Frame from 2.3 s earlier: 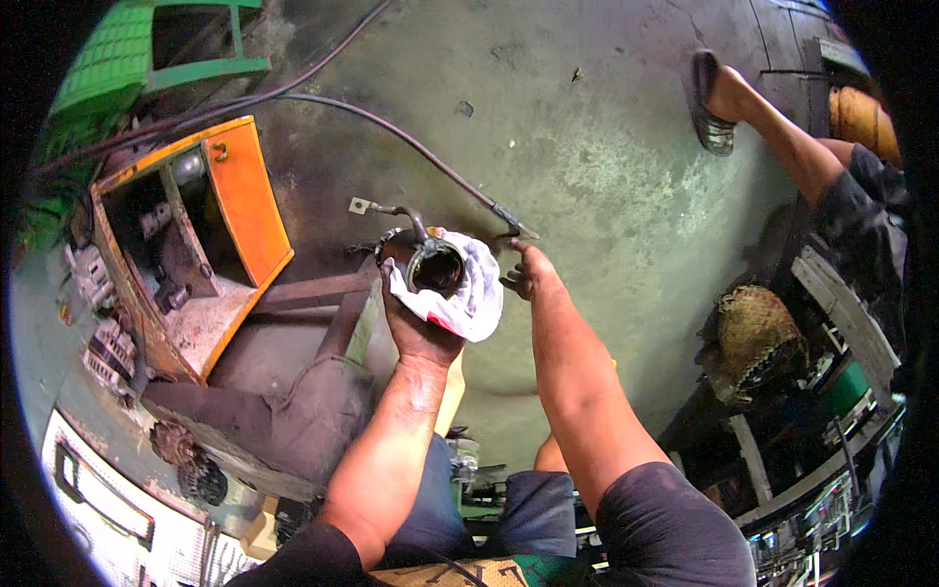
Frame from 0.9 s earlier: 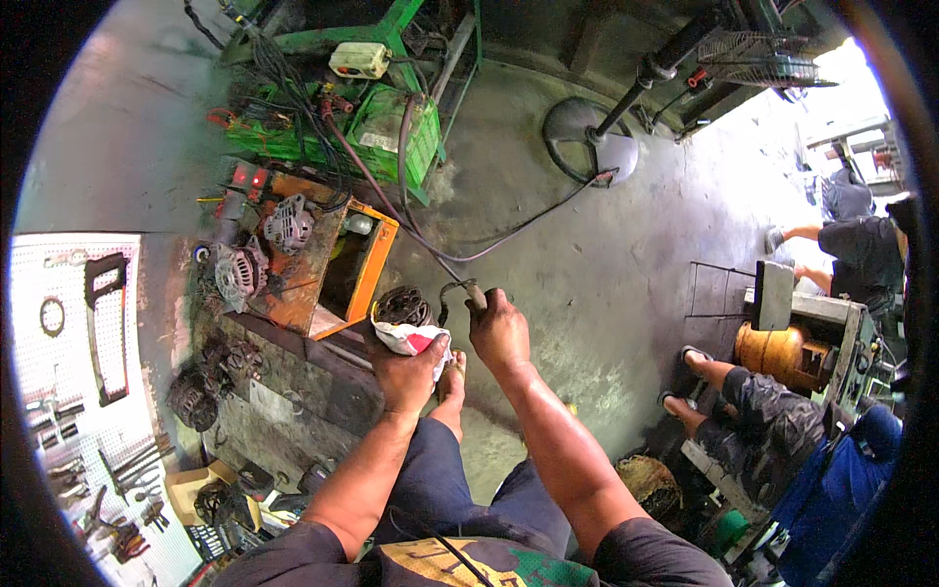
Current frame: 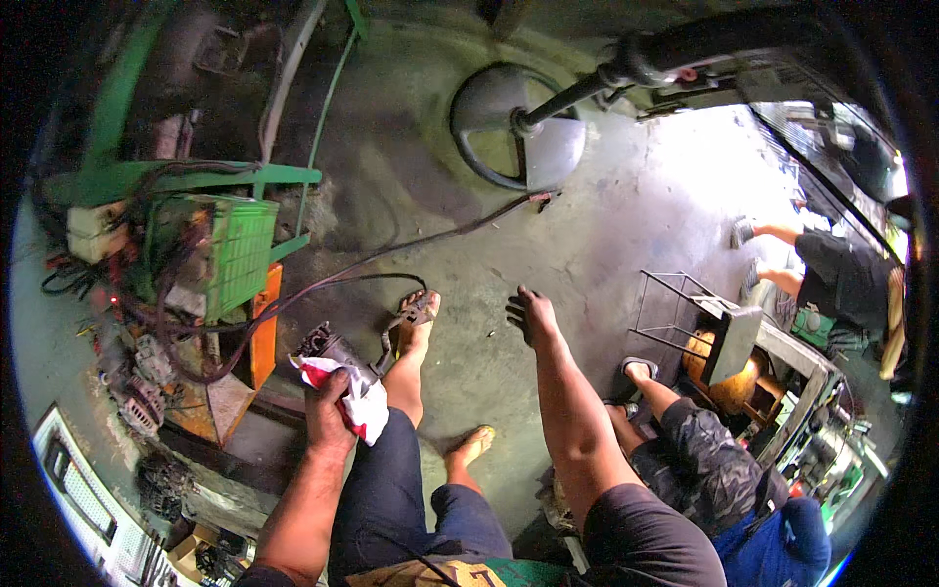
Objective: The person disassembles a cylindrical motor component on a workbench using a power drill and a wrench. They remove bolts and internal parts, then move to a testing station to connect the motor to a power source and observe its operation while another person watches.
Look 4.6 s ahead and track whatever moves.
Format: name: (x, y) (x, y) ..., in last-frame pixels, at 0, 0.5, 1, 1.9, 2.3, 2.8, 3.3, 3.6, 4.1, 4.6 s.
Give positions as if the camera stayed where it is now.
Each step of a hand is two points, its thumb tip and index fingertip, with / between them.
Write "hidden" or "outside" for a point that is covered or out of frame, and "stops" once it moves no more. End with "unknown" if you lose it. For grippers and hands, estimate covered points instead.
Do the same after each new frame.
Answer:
cylindrical motor housing: (332, 357) (348, 351) (326, 412) outside outside outside outside outside outside outside
white rag with red patch: (357, 399) (370, 391) (361, 452) outside outside outside outside outside outside outside
red jumper cable clamp: (543, 197) (543, 197) (647, 457) outside outside outside outside outside outside outside
left hand: (338, 375)/(337, 364) (317, 354)/(344, 333) (273, 405)/(330, 380) outside outside outside outside outside outside outside
right hand: (520, 286)/(515, 290) (501, 194)/(498, 203) (600, 433)/(610, 388) outside outside outside outside outside outside outside

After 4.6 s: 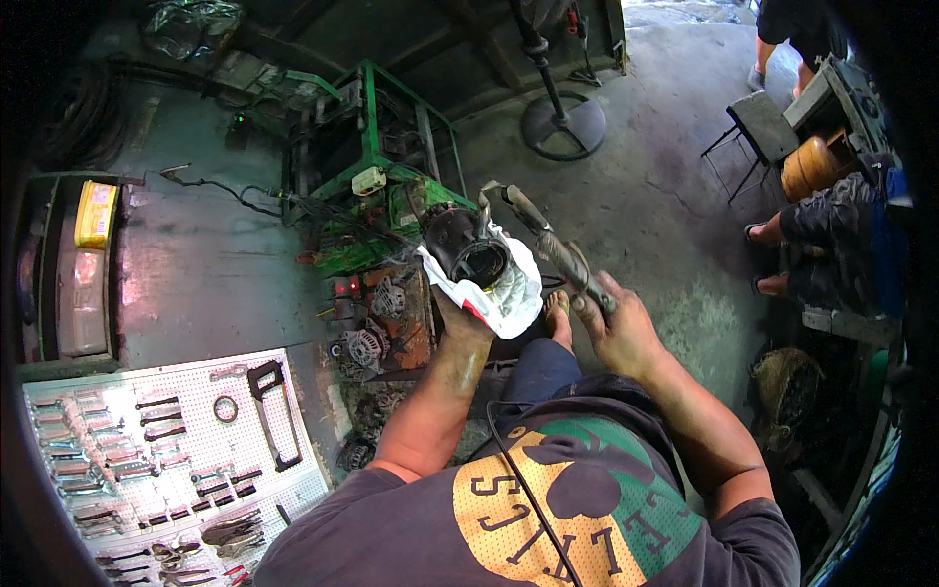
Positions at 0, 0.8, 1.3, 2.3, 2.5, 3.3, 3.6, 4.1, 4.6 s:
white rag with red patch: (503, 299) (505, 302) (507, 302) (505, 307) (503, 308) (480, 314) stops
red jumper cable clamp: (574, 271) (567, 292) (559, 274) (547, 269) (555, 267) (526, 278) (520, 266) (536, 256) (527, 260)
left hand: (414, 254)/(489, 227) (418, 244)/(495, 219) (412, 242)/(485, 219) (413, 248)/(485, 228) (409, 252)/(477, 229) (405, 261)/(476, 226) (416, 254)/(468, 219) (408, 261)/(480, 229) (412, 256)/(471, 219)
right hand: (575, 301)/(585, 291) (580, 323)/(591, 304) (570, 302)/(582, 292) (561, 298)/(571, 287) (562, 298)/(574, 287) (557, 310)/(562, 297) (543, 291)/(558, 286) (563, 291)/(571, 279) (551, 288)/(561, 284)

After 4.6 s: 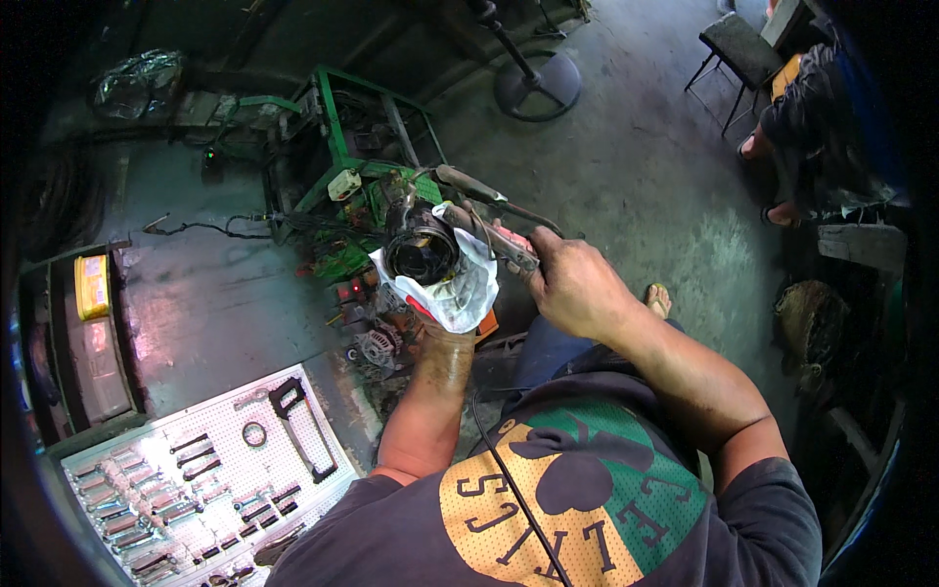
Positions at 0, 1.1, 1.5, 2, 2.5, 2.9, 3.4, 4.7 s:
cylindrical motor housing: (420, 245) (424, 248) (427, 246) (429, 244) (434, 242) (431, 240) (431, 242) (376, 262)
white rag with red patch: (461, 295) (471, 296) (476, 295) (480, 294) (485, 293) (482, 291) (470, 295) (426, 306)
black jumper cable clamp: (465, 182) (465, 182) (465, 182) (465, 182) (465, 182) (465, 182) (465, 182) (488, 163)
red jumper cable clamp: (494, 238) (516, 250) (521, 252) (529, 239) (530, 249) (528, 244) (656, 196) (645, 149)
left hand: (379, 257)/(427, 207) (380, 262)/(444, 216) (375, 260)/(450, 216) (379, 257)/(454, 217) (377, 254)/(450, 217) (379, 255)/(460, 212) (394, 243)/(451, 210) (334, 278)/(388, 234)
right hand: (525, 263)/(538, 255) (549, 276)/(554, 263) (549, 276)/(550, 261) (548, 269)/(552, 253) (549, 273)/(557, 260) (552, 268)/(560, 255) (639, 210)/(638, 197) (527, 186)/(527, 177)

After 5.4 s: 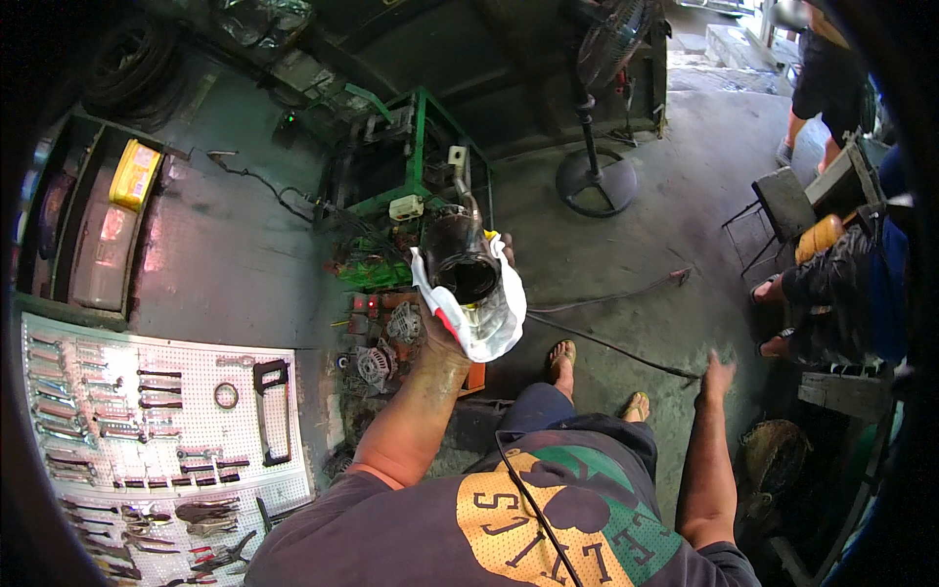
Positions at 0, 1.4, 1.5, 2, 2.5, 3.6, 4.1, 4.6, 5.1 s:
cylindrical motor housing: (458, 257) (681, 294) (687, 293) (718, 332) (713, 406) (697, 347) (689, 343) (695, 349) (626, 318)
white rag with red patch: (486, 323) (627, 319) (622, 324) (658, 393) (647, 460) (640, 412) (633, 408) (636, 414) (595, 393)
left hand: (410, 251)/(485, 235) (653, 273)/(677, 285) (657, 243)/(697, 285) (698, 283)/(748, 345) (701, 372)/(748, 423) (663, 298)/(720, 365) (654, 292)/(711, 358) (663, 301)/(717, 362) (594, 312)/(680, 316)
right hand: (708, 351)/(713, 350) (654, 377)/(718, 316) (668, 394)/(738, 340) (667, 525)/(725, 511) (665, 554)/(716, 546) (677, 515)/(722, 501) (676, 513)/(721, 497) (673, 514)/(717, 499) (657, 516)/(701, 496)

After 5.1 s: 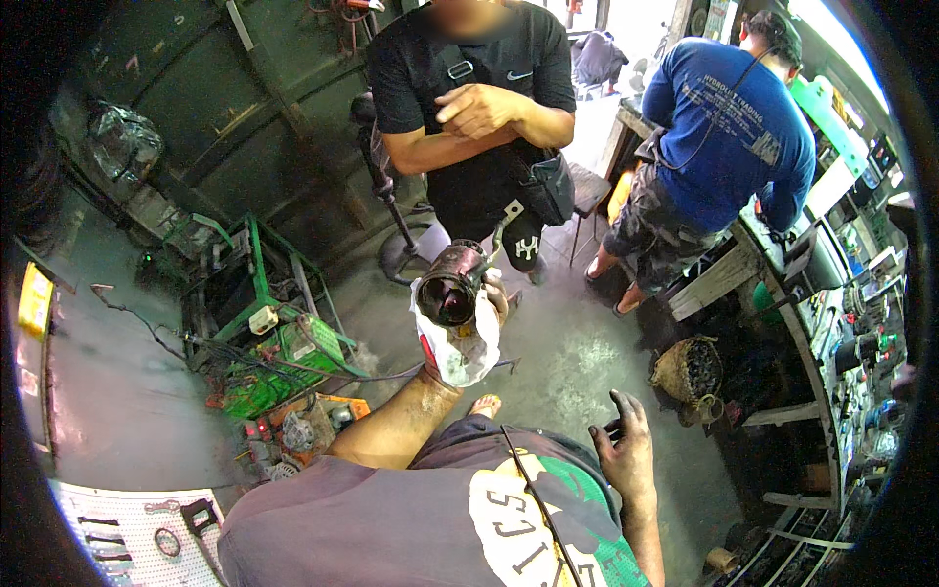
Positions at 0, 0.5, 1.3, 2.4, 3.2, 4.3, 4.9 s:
cylindrical motor housing: (452, 285) (417, 309) (471, 362) (484, 349) (476, 350) (461, 348) (453, 349)
white rag with red patch: (461, 349) (439, 363) (471, 415) (514, 369) (512, 365) (497, 357) (489, 358)
left hand: (426, 288)/(490, 268) (389, 308)/(447, 290) (445, 360)/(468, 351) (472, 349)/(512, 337) (463, 347)/(506, 338) (460, 351)/(501, 349) (456, 353)/(495, 354)
right hand: (595, 432)/(615, 392) (583, 424)/(596, 382) (551, 441)/(544, 392) (479, 436)/(475, 386) (468, 423)/(470, 385) (460, 416)/(460, 384) (447, 422)/(449, 409)

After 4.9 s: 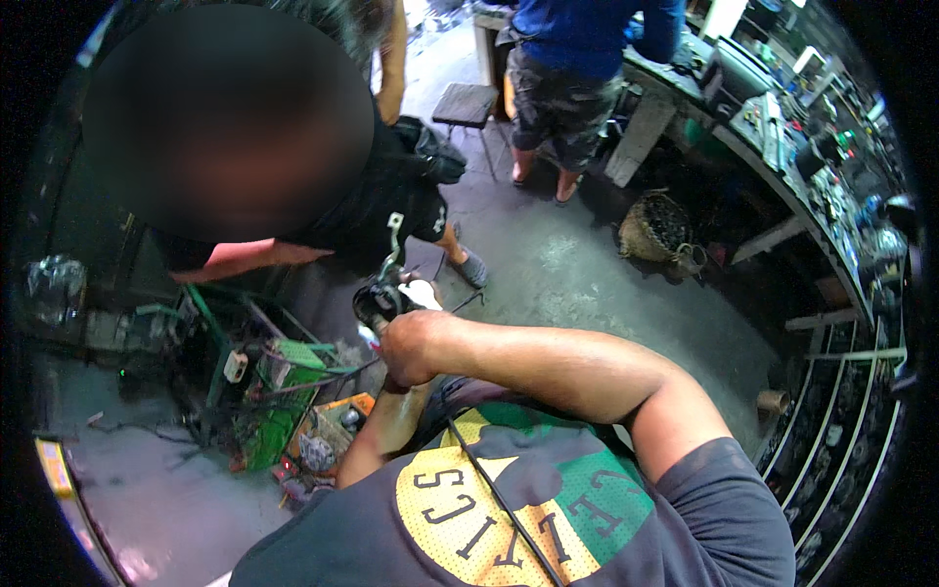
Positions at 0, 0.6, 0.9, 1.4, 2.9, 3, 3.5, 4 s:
cylindrical motor housing: (380, 302) (381, 300) (385, 299) (391, 300) (406, 278) (412, 262) (440, 232) (443, 230)
white rag with red patch: (418, 295) (419, 294) (421, 293) (386, 341) (444, 305) (453, 294) (471, 282) (468, 285)
left hand: (384, 305)/(423, 288) (384, 303)/(423, 285) (385, 304)/(423, 285) (374, 307)/(413, 285) (394, 281)/(423, 257) (403, 260)/(431, 240) (402, 232)/(458, 205) (408, 231)/(459, 206)
right hand: (403, 373)/(403, 360) (407, 366)/(400, 335) (406, 366)/(404, 344) (410, 375)/(410, 339) (414, 378)/(405, 303) (410, 383)/(407, 294) (469, 138)/(506, 105) (488, 141)/(525, 100)

